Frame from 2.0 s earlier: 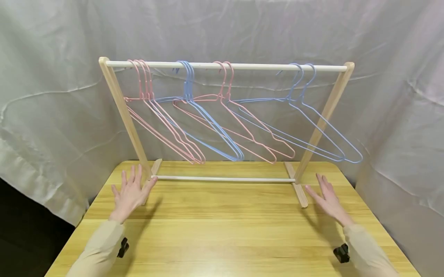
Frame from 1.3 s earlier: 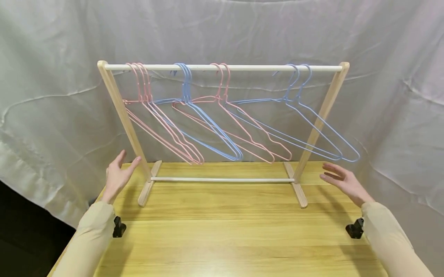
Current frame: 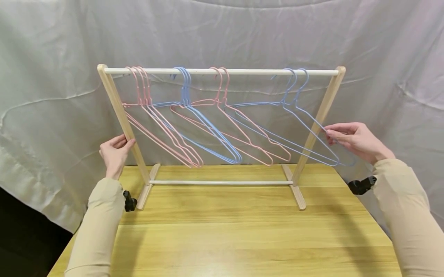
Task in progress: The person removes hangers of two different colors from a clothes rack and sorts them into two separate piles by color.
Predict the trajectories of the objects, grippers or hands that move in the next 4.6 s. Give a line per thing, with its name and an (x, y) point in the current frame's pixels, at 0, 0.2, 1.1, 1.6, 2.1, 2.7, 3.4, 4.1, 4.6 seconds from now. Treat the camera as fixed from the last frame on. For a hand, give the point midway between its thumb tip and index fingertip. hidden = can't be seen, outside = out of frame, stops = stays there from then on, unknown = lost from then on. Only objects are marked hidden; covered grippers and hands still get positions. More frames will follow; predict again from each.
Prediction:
blue wire hanger: (298, 127) (297, 127) (304, 124) (308, 118) (312, 117) (317, 131) (329, 156) (345, 164) (359, 168)
right hand: (327, 134) (327, 133) (332, 130) (338, 128) (342, 130) (345, 154) (350, 188) (358, 200) (370, 205)

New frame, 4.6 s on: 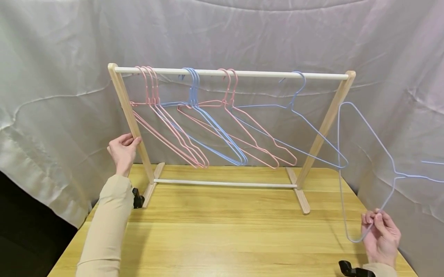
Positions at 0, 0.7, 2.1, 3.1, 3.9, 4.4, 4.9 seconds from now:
blue wire hanger: (366, 174) (355, 185) (334, 202) (331, 208) stops
right hand: (377, 212) (373, 218) (352, 221) (350, 225) (356, 194) (336, 133) (313, 131)

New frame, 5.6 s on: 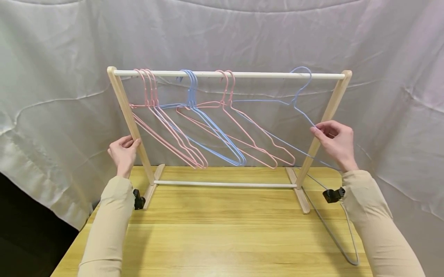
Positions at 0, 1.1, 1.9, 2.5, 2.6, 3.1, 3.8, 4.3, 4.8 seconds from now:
blue wire hanger: (293, 125) (339, 134) (362, 182) (358, 191) (356, 192) (342, 200) (335, 206) stops
right hand: (315, 131) (368, 157) (383, 207) (381, 213) (378, 214) (366, 218) (354, 220) (353, 219) (349, 220)

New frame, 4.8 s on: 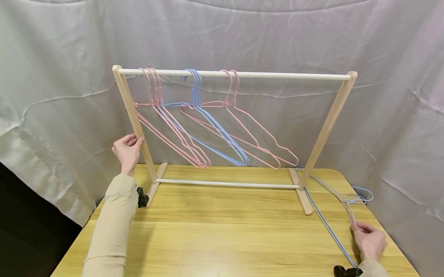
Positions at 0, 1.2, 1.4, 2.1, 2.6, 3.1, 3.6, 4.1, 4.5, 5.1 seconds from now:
pink wire hanger: (241, 126) (241, 126) (241, 126) (241, 126) (240, 126) (242, 126) (250, 120) (260, 119) (262, 131) (261, 163)
right hand: (352, 222) (354, 212) (348, 198) (290, 138) (264, 132) (266, 131) (274, 126) (286, 126) (290, 138) (286, 167)

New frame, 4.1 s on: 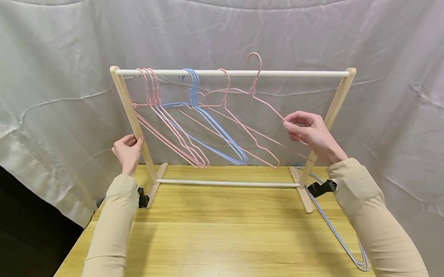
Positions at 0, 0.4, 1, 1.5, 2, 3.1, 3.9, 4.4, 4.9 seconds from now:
pink wire hanger: (258, 118) (261, 130) (260, 162) (253, 177) (245, 200) (224, 229) (222, 232) stops
right hand: (284, 125) (289, 137) (285, 166) (279, 183) (268, 200) (253, 223) (251, 227) (252, 224) (282, 133)

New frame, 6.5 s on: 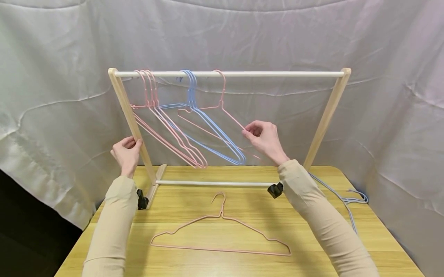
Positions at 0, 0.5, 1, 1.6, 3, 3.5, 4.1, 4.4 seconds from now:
pink wire hanger: (224, 129) (228, 122) (236, 128) (250, 151) (241, 195) (229, 210) (222, 225) (221, 229)
right hand: (245, 133) (249, 128) (260, 135) (272, 159) (263, 197) (254, 208) (246, 219) (245, 223)

